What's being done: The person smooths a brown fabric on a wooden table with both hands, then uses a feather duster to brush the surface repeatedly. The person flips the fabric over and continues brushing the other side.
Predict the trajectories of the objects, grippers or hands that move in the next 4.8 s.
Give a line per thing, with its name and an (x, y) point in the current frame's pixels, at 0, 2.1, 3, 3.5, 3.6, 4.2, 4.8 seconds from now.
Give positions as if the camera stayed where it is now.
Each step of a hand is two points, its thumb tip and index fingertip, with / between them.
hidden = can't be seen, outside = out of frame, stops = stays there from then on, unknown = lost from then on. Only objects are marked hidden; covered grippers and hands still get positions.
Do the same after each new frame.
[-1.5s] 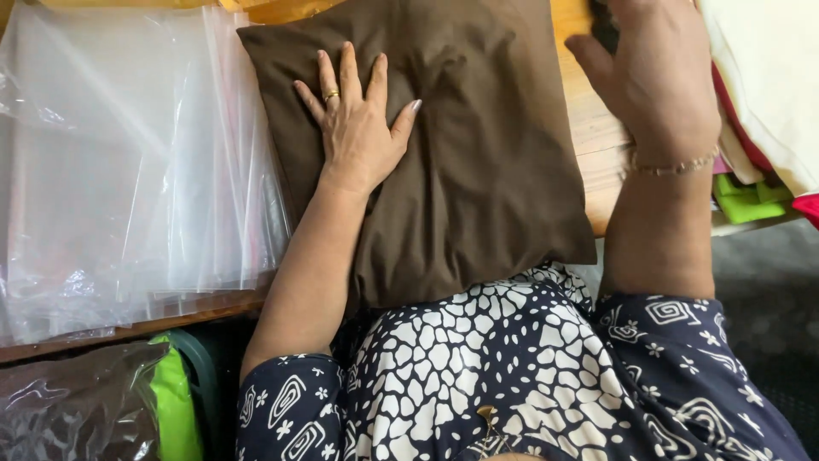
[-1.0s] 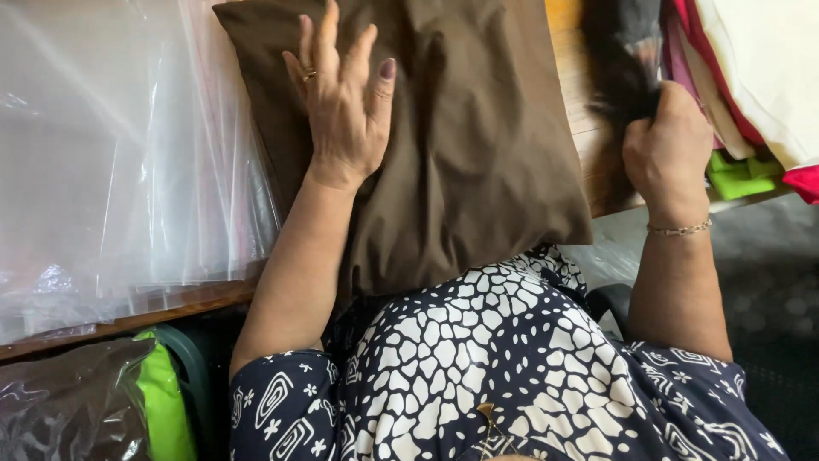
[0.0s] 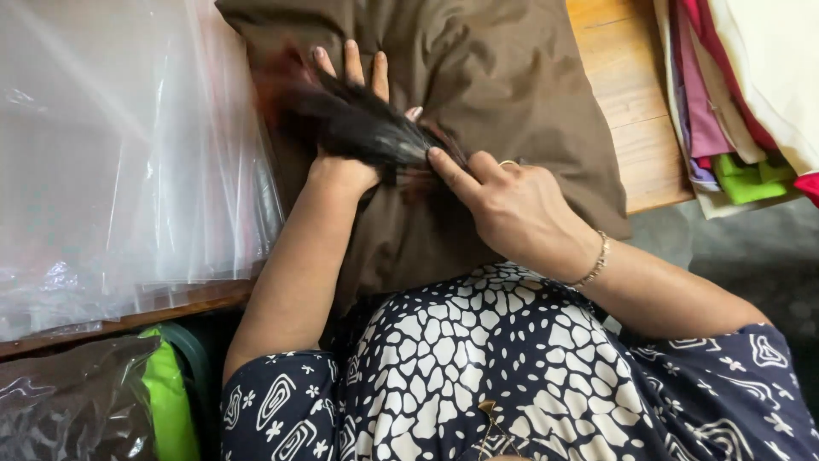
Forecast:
brown fabric cushion: (425, 122) (445, 120) (449, 108) (446, 114) (434, 96) (429, 95) (467, 106)
black feather duster: (371, 128) hidden (481, 136) (416, 129) (468, 80) (489, 89) (560, 50)
left hand: (414, 113)/(378, 74) (420, 161)/(374, 160) (442, 164)/(413, 108) (396, 99)/(372, 29) (381, 92)/(353, 37) (379, 100)/(330, 69) (411, 101)/(390, 79)

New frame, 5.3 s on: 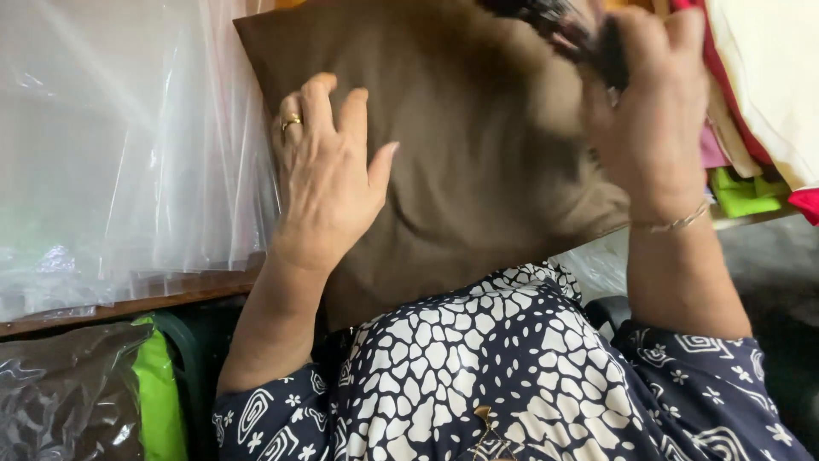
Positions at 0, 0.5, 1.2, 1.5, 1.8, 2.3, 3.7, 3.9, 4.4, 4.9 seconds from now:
brown fabric cushion: (442, 134) (451, 129) (457, 127) (454, 132) (453, 131) (468, 124) (443, 129) (443, 129) (440, 131) (458, 135)
black feather duster: (550, 18) (625, 55) (649, 25) (468, 60) (611, 52) (599, 68) (614, 54) (595, 32) (595, 18) (431, 72)
left hand: (390, 143)/(358, 102) (411, 108)/(394, 53) (415, 111)/(399, 54) (416, 108)/(401, 56) (417, 113)/(395, 59) (412, 115)/(380, 95) (435, 145)/(397, 79) (434, 147)/(398, 80) (430, 153)/(399, 88) (437, 169)/(404, 137)
right hand: (595, 83)/(604, 5) (661, 124)/(649, 94) (668, 86)/(650, 53) (563, 159)/(538, 110) (647, 137)/(638, 98) (625, 164)/(633, 129) (657, 138)/(645, 104) (641, 126)/(632, 74) (646, 92)/(621, 51) (541, 157)/(508, 107)

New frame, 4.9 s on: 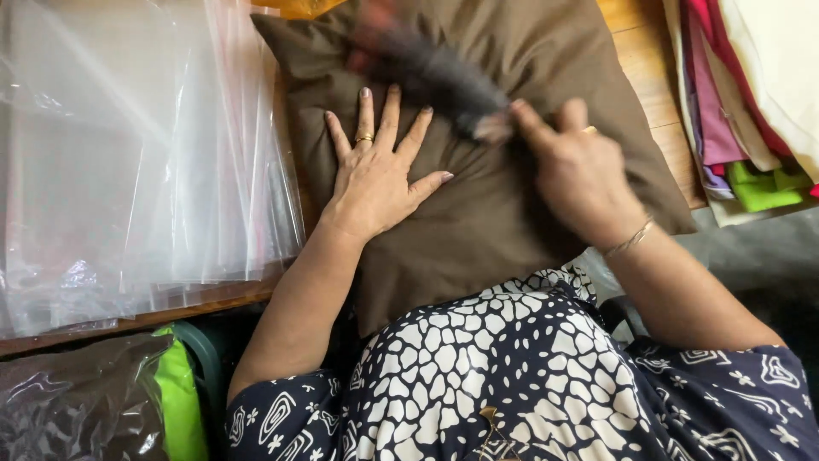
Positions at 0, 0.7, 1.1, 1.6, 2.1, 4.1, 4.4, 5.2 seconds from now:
brown fabric cushion: (467, 141) (460, 141) (462, 141) (469, 140) (465, 139) (495, 40) (480, 86) (498, 94)
black feather duster: (438, 79) (499, 65) (507, 77) (649, 46) (624, 56) hidden (590, 29) (383, 113)
left hand: (447, 175)/(413, 145) (453, 179)/(433, 108) (450, 179)/(429, 120) (455, 177)/(434, 104) (457, 175)/(433, 104) (327, 188)/(315, 171) (442, 112)/(415, 73) (477, 199)/(455, 141)
right hand: (552, 159)/(516, 112) (604, 151)/(575, 104) (599, 173)/(579, 123) (681, 135)/(682, 91) (670, 145)/(661, 105) unknown

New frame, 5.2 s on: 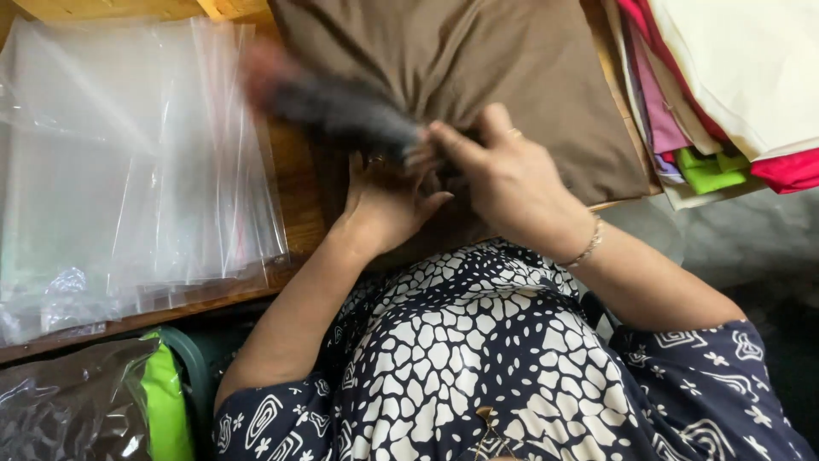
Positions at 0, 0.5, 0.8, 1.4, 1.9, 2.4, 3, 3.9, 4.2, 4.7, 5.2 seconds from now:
brown fabric cushion: (461, 96) (455, 113) (461, 113) (447, 111) (440, 110) (440, 113) (436, 110) (435, 115) (433, 106) (429, 106) (415, 127)
black feather duster: (352, 113) (598, 20) (420, 112) (369, 80) outside (586, 17) (565, 35) (563, 37) (519, 17) (580, 13) (465, 118)
left hand: (447, 193)/(426, 141) (438, 148)/(409, 116) (393, 81)/(366, 35) (388, 95)/(364, 91) (393, 82)/(359, 38) (392, 86)/(360, 40) (392, 83)/(358, 38) (393, 84)/(358, 31) (462, 141)/(425, 66) (452, 161)/(443, 104) (425, 164)/(405, 109)
right hand: (485, 159)/(443, 119) (624, 90)/(609, 56) (532, 167)/(492, 118) (490, 143)/(451, 95) (586, 83)/(565, 29) (621, 111)/(605, 61) (614, 128)/(602, 90) (605, 133)/(604, 93) (578, 134)/(570, 89) (611, 101)/(616, 67) (548, 178)/(546, 181)

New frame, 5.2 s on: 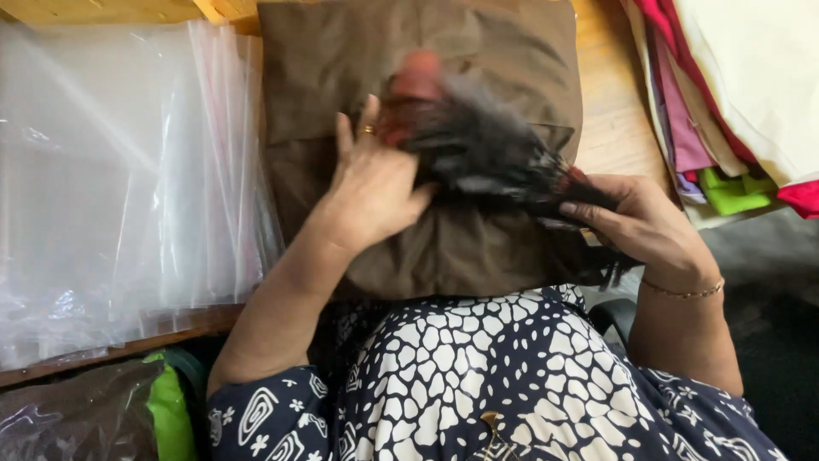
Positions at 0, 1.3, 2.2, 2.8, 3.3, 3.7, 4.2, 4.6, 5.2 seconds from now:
brown fabric cushion: (429, 147) (416, 150) (428, 169) (425, 166) (431, 163) (445, 160) (432, 143) (438, 141) (437, 139)
black feather duster: (486, 147) (588, 96) (502, 31) (558, 18) (621, 54) (621, 54) (608, 37) (606, 38) (537, 65)
left hand: (439, 187)/(419, 128) (479, 142)/(427, 71) (415, 117)/(371, 68) (412, 119)/(369, 71) (374, 99)/(328, 70) (334, 98)/(305, 61) (416, 108)/(362, 62) (414, 120)/(368, 78) (423, 128)/(375, 82)
right hand: (567, 202)/(564, 203) (627, 123)/(640, 129) (569, 90)/(553, 49) (616, 90)/(595, 75) (532, 112)/(568, 116) (557, 92)/(570, 73) (599, 86)/(631, 77) (632, 87)/(632, 59) (570, 89)/(568, 46)

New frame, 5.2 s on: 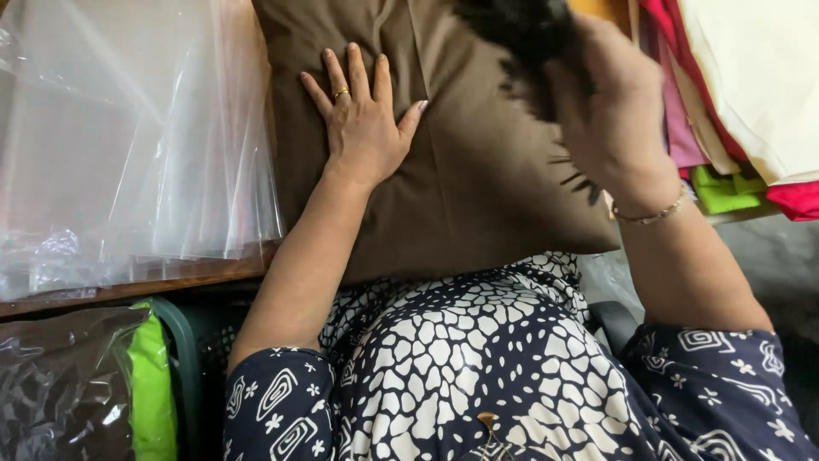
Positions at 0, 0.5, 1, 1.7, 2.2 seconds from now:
brown fabric cushion: (435, 118) (426, 115) (434, 120) (419, 132) (378, 155)
black feather duster: (527, 32) (452, 23) (607, 47) (614, 47) (601, 72)
left hand: (422, 104)/(380, 56) (421, 107)/(385, 53) (436, 112)/(402, 67) (422, 147)/(458, 103) (448, 92)/(373, 57)
right hand: (559, 62)/(558, 18) (501, 77)/(481, 37) (612, 59)/(611, 60) (624, 66)/(622, 66) (618, 60)/(618, 62)

